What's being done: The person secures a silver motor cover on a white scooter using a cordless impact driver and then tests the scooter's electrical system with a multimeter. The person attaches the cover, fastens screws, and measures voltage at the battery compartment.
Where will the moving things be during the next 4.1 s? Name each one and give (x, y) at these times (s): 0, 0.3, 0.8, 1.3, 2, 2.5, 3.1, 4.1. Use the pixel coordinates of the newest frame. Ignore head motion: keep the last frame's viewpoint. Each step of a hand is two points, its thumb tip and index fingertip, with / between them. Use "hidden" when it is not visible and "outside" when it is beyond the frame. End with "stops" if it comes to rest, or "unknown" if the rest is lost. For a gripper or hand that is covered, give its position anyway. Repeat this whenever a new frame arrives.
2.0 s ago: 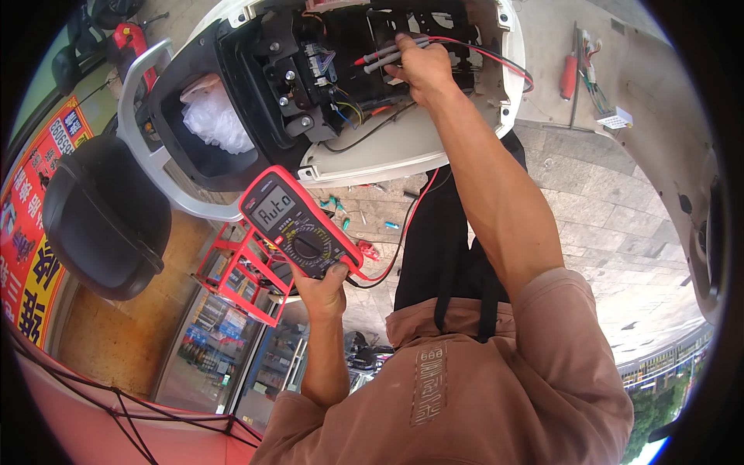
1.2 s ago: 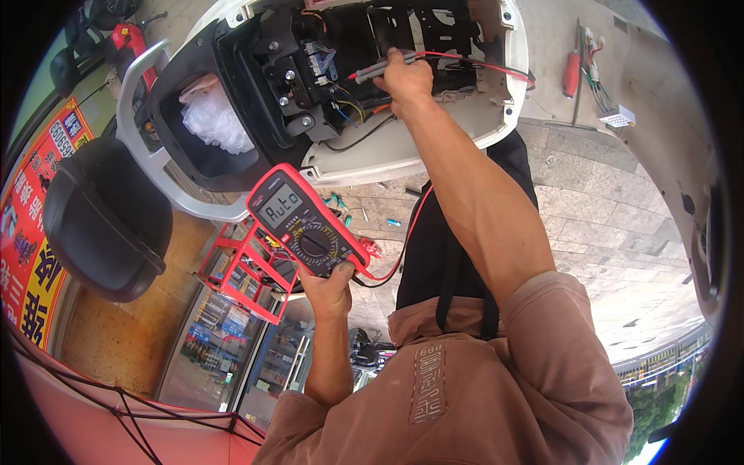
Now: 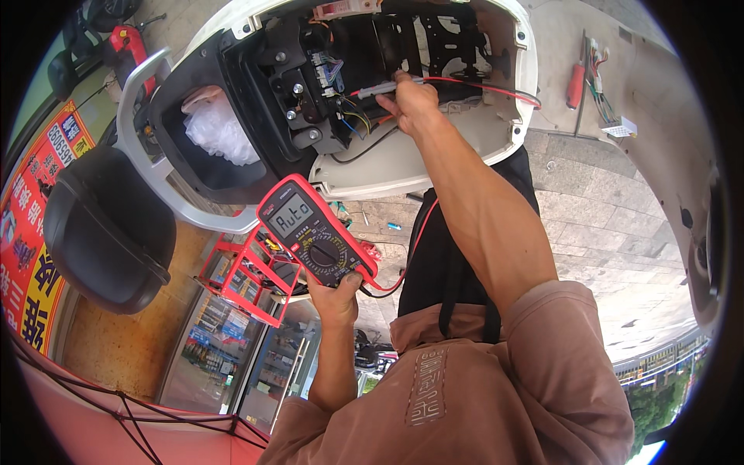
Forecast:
left hand: (359, 272)/(330, 241) (359, 271)/(329, 240) (366, 270)/(336, 236) (370, 268)/(342, 233) (368, 270)/(341, 234) (367, 271)/(339, 234) (363, 270)/(337, 234) (368, 265)/(344, 231)

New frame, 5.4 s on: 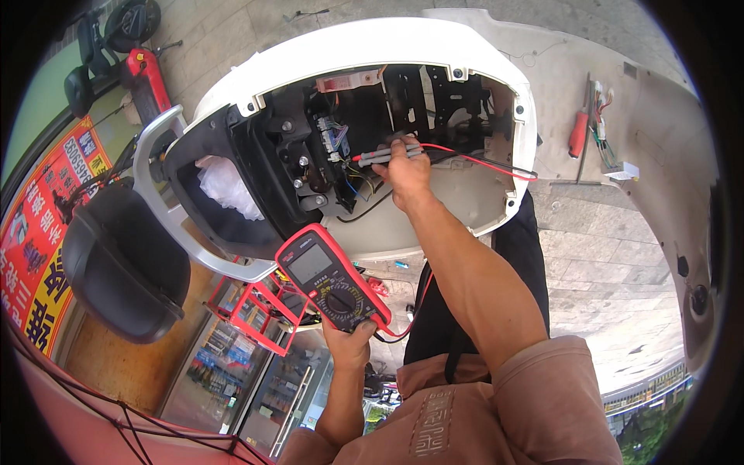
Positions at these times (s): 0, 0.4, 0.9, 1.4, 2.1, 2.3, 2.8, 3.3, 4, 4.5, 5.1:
red digital multimeter: (331, 282) (331, 282) (331, 283) (331, 282) (328, 286) (327, 289) (326, 294) (343, 321) (445, 454) (492, 438) (340, 432)
pair of red and black test probes: (388, 153) (388, 154) (390, 156) (391, 154) (399, 146) (406, 147) (415, 164) (517, 377) (485, 396) (502, 436) (383, 437)
left hand: (373, 321)/(348, 285) (374, 321)/(347, 284) (376, 320)/(346, 282) (375, 320)/(347, 283) (373, 322)/(346, 295) (371, 323)/(344, 294) (371, 328)/(343, 300) (396, 370)/(369, 330) outside/(468, 426) (448, 463)/(501, 425) (329, 456)/(373, 412)
right hand: (393, 140)/(391, 136) (392, 139)/(388, 137) (391, 141)/(387, 137) (397, 139)/(394, 137) (408, 133)/(401, 133) (413, 131)/(408, 133) (438, 142)/(422, 140) (506, 361)/(499, 357) (476, 402)/(462, 374) (525, 424)/(531, 417) unknown

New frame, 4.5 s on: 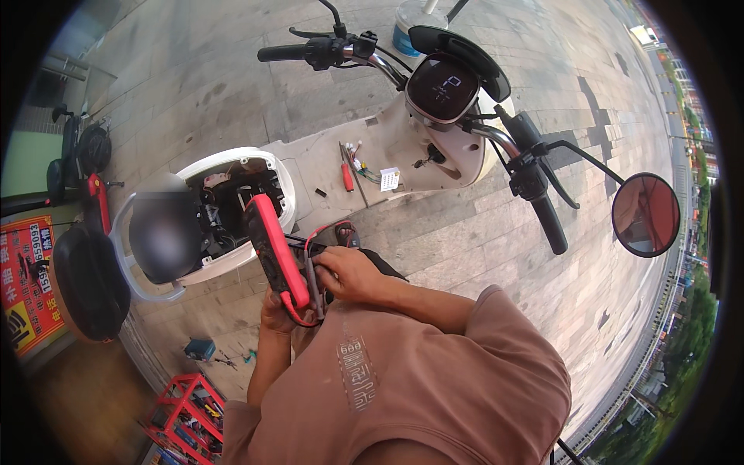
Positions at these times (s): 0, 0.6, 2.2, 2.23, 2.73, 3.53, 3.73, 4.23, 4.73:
red digital multimeter: (277, 251) (198, 271) (224, 344) (223, 345) (240, 361) (276, 419) (263, 433) (218, 449) (190, 431)
pair of red and black test probes: (313, 285) (229, 303) (254, 333) (253, 332) (251, 333) (293, 399) (279, 412) (235, 438) (210, 428)
left hand: (271, 301)/(301, 272) (195, 321)/(221, 282) (224, 342)/(228, 338) (225, 344)/(228, 339) (242, 359)/(246, 355) (277, 415)/(277, 410) (265, 430)/(264, 425) (224, 446)/(222, 442) (199, 428)/(202, 428)
right hand: (323, 269)/(318, 258) (529, 196)/(559, 160) (562, 202)/(572, 202) (562, 201)/(574, 201) (571, 192)/(584, 195) (551, 167)/(566, 170) (539, 163)/(553, 166) (468, 167)/(485, 163) (190, 432)/(187, 426)

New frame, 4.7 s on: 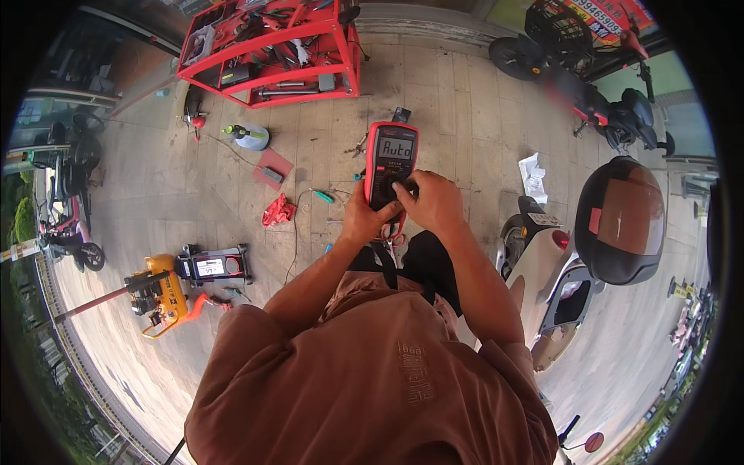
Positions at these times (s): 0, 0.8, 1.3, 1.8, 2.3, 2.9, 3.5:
red digital multimeter: (391, 169) (327, 30) (284, 4) (276, 16) hidden hidden hidden
pair of red and black test probes: (393, 232) (360, 70) hidden hidden hidden hidden hidden
left hand: (398, 203)/(379, 187) (343, 38)/(331, 41) (277, 16)/(273, 14) (268, 7)/(258, 5) (483, 20)/(496, 28) (545, 130)/(530, 130) (487, 253)/(486, 247)
right hand: (406, 191)/(419, 192) (401, 46)/(406, 43) (432, 152)/(432, 163) (405, 186)/(403, 198) (495, 160)/(478, 163) (393, 268)/(380, 265) (359, 134)/(358, 131)

